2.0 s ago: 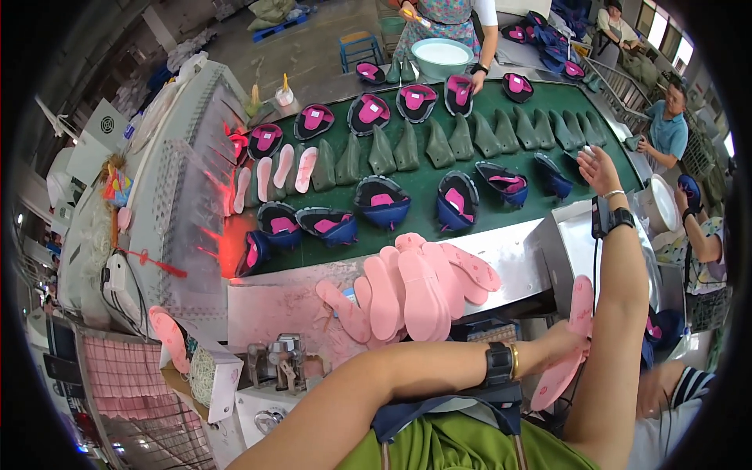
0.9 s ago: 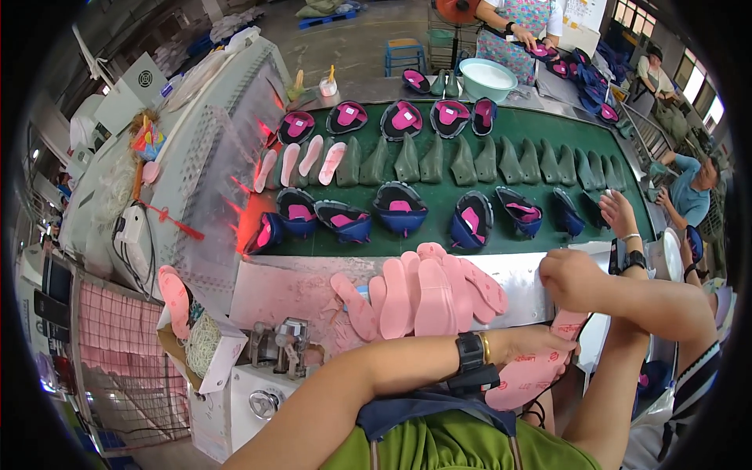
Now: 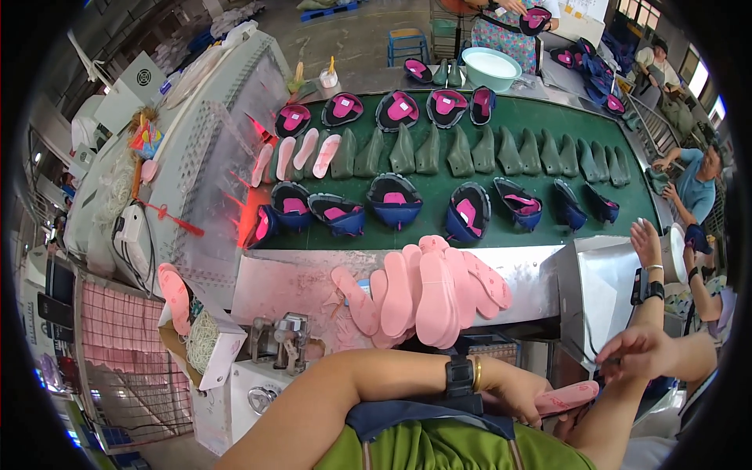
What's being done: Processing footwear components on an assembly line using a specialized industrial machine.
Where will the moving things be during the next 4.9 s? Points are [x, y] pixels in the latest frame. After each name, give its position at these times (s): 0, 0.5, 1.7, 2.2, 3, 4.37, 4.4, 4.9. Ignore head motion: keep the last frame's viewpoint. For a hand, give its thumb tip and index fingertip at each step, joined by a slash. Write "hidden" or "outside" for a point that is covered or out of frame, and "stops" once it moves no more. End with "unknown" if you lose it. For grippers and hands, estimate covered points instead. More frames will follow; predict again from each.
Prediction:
pink insole: [564, 398] [536, 371] [268, 211] [299, 220] [370, 178] [412, 313] [405, 313] [369, 294]
pink insole: [355, 300] [355, 300] [355, 300] [355, 300] [355, 300] [355, 300] [355, 300] [368, 315]
left hand: [532, 427]/[551, 417] [528, 402]/[544, 397] [268, 226]/[262, 222] [296, 222]/[291, 210] [370, 193]/[366, 176] [425, 315]/[423, 309] [417, 316]/[415, 310] [389, 296]/[360, 301]
right hand: [620, 358]/[599, 335] [640, 228]/[634, 220] [654, 253]/[652, 255] [642, 256]/[641, 259] [622, 253]/[620, 258] [591, 256]/[593, 261] [590, 257]/[592, 262] [592, 263]/[592, 267]

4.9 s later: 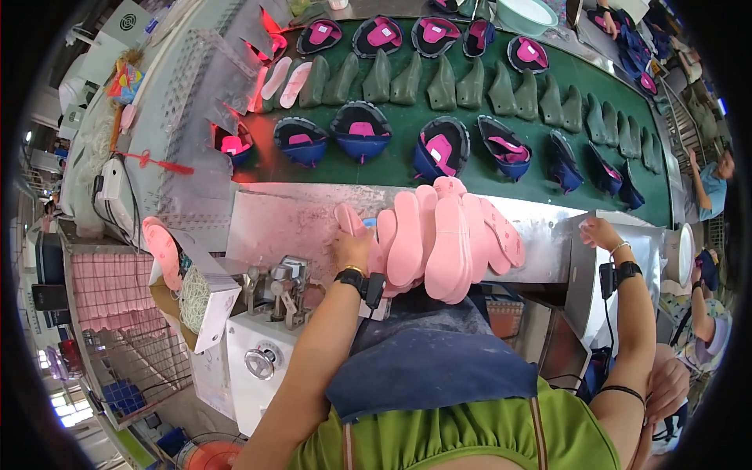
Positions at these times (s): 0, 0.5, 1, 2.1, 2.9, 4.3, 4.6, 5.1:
pink insole: [350, 229] [339, 224] [376, 244] [372, 291] [202, 386] [305, 264] [354, 242] [361, 262]
pink insole: [356, 251] [360, 268] [404, 231] [431, 257] [352, 270] [324, 124] [334, 78] [335, 76]
left hand: [370, 232]/[342, 236] [355, 231]/[354, 231] [390, 224]/[400, 219] [378, 264]/[379, 255] [168, 363]/[170, 342] [270, 236]/[302, 228] [335, 218]/[351, 211] [335, 250]/[348, 244]
right hand: [582, 227]/[582, 231] [582, 231]/[582, 234] [553, 237]/[552, 233] [460, 266]/[452, 255] [377, 263]/[364, 251] [326, 143]/[331, 143] [327, 101]/[329, 96] [361, 246]/[355, 238]

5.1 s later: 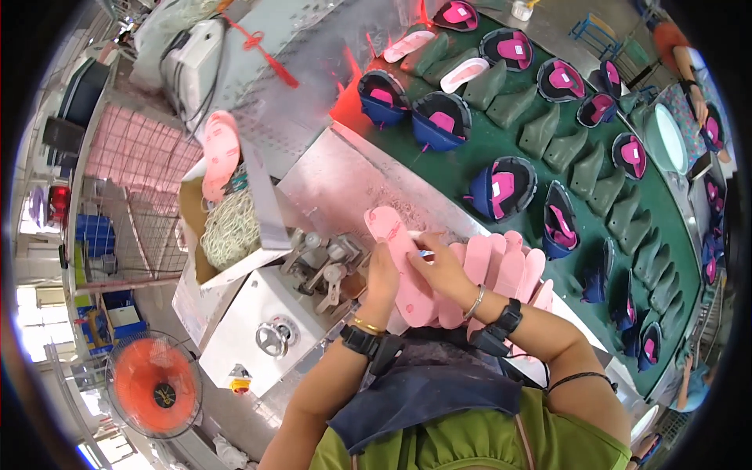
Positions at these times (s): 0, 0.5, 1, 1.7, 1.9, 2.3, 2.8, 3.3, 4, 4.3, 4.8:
pink insole: [399, 264] [279, 342] [275, 335] [369, 265] [380, 272] [375, 304] [309, 392] [343, 380] [384, 327] [446, 314] [463, 334]
pink insole: hidden [388, 278] [392, 262] [441, 89] [440, 45] stops
pink insole: hidden hidden hidden hidden hidden [403, 257] [398, 307] [408, 292] [505, 117] [506, 80] [506, 80]
left hand: [384, 242]/[396, 240] [237, 320]/[277, 287] [228, 310]/[274, 274] [348, 240]/[375, 243] [361, 251]/[381, 247] [364, 275]/[368, 263] [246, 375]/[297, 329] [277, 354]/[345, 322] [339, 290]/[386, 289] [422, 295]/[425, 283] [459, 377]/[463, 374]
right hand: [410, 255]/[408, 242] [384, 261]/[386, 243] [406, 251]/[411, 236] [435, 104]/[440, 103] [425, 57]/[426, 54] [419, 270]/[418, 254] [403, 287]/[403, 266] [422, 281]/[425, 268] [487, 131]/[494, 130] [477, 122]/[472, 120] [466, 332]/[464, 316]

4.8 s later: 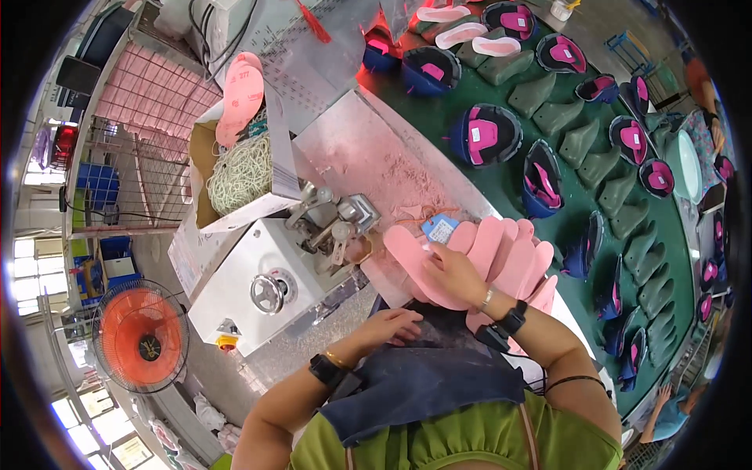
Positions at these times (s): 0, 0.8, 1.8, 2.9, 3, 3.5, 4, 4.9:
pink insole: [421, 266] [379, 228] [518, 62] [509, 66] stops
stack of pink insoles: [541, 300] [541, 300] hidden [539, 332] [540, 335] [550, 370] [495, 429] [417, 389]
left hand: [411, 311]/[419, 313] [387, 308]/[395, 311] [456, 288]/[453, 277] [426, 288]/[432, 280] [419, 287]/[425, 280] [429, 324]/[436, 315] [497, 362]/[507, 330] [419, 346]/[425, 330]
right hand: [424, 263]/[425, 248] [400, 218]/[406, 212] [502, 86]/[502, 80] [528, 306]/[541, 297] [529, 309]/[539, 298] [550, 317]/[562, 302] [508, 359]/[511, 326] [440, 348]/[440, 325]

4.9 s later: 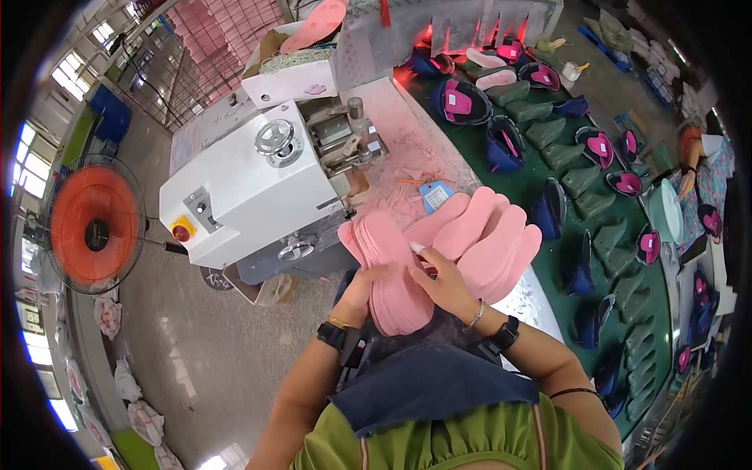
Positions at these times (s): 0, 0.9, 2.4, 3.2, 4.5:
stack of pink insoles: [388, 273] [366, 313] [396, 246] [370, 305] [408, 259]
pink insole: hidden [388, 147] [527, 70] stops
pink insole: hidden hidden hidden [401, 146] [512, 106]
left hand: [390, 265]/[398, 257] [358, 290]/[380, 287] [391, 240]/[399, 238] [369, 299]/[392, 293] [397, 264]/[409, 269]
right hand: [413, 270]/[415, 246] [393, 170]/[401, 157] [434, 168]/[437, 165] [416, 168]/[421, 140] [506, 112]/[503, 114]

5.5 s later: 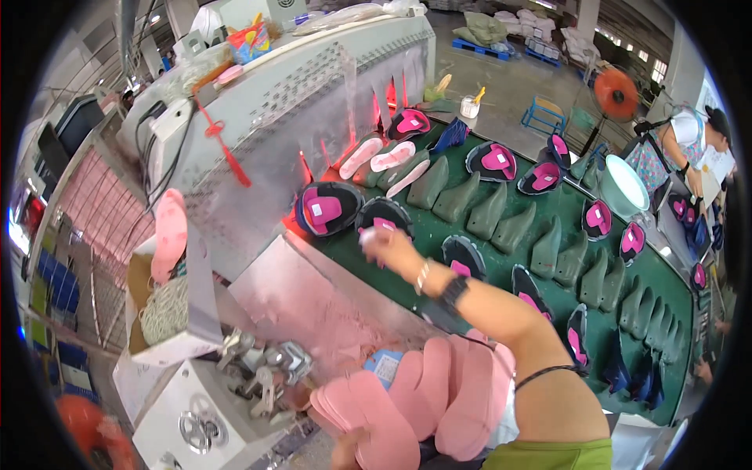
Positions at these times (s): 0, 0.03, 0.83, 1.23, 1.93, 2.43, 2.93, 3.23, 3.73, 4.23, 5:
stack of pink insoles: [369, 421] [368, 422] outside outside [380, 449] [380, 438] [377, 457] outside outside outside [388, 462]
pink insole: hidden hidden [308, 353] [319, 372] [412, 217] [436, 175] stops
pink insole: hidden hidden hidden hidden hidden hidden hidden [401, 453] [330, 386] [317, 370] [465, 185]
left hand: [357, 428]/[370, 422] [356, 430]/[369, 423] outside outside/[385, 469] [371, 457]/[388, 449] [376, 453]/[386, 445] [381, 460]/[378, 444] outside outside outside outside/[388, 460]
right hand: [373, 238]/[372, 235] [369, 272]/[369, 272] [333, 371]/[337, 349] [347, 380]/[358, 367] [411, 227]/[414, 224] [432, 190]/[437, 187] [394, 412]/[401, 404] [396, 433]/[389, 417] [368, 384]/[361, 356] [334, 377]/[343, 370] [429, 221]/[430, 209]

